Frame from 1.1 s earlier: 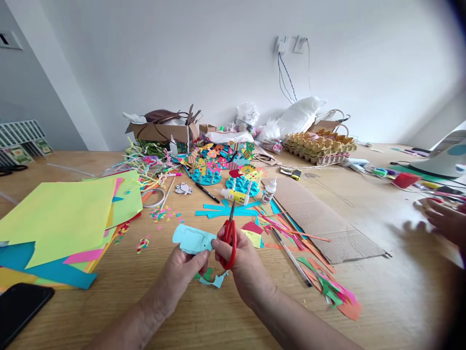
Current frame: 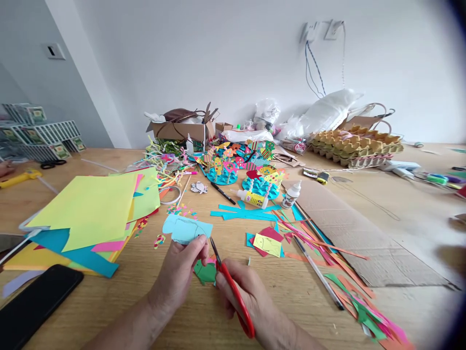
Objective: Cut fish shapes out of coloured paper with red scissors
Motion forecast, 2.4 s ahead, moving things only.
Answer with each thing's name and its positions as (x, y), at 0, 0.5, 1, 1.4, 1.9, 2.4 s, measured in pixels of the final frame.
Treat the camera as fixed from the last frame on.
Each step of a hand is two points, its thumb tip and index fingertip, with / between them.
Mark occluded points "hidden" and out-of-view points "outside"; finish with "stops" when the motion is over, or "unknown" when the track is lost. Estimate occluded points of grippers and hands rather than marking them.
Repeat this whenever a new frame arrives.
light blue paper piece with fish outline: (186, 229) (191, 235) stops
left hand: (209, 235)/(206, 255) (212, 241)/(208, 264) (212, 242)/(210, 262) (211, 241)/(210, 264) stops

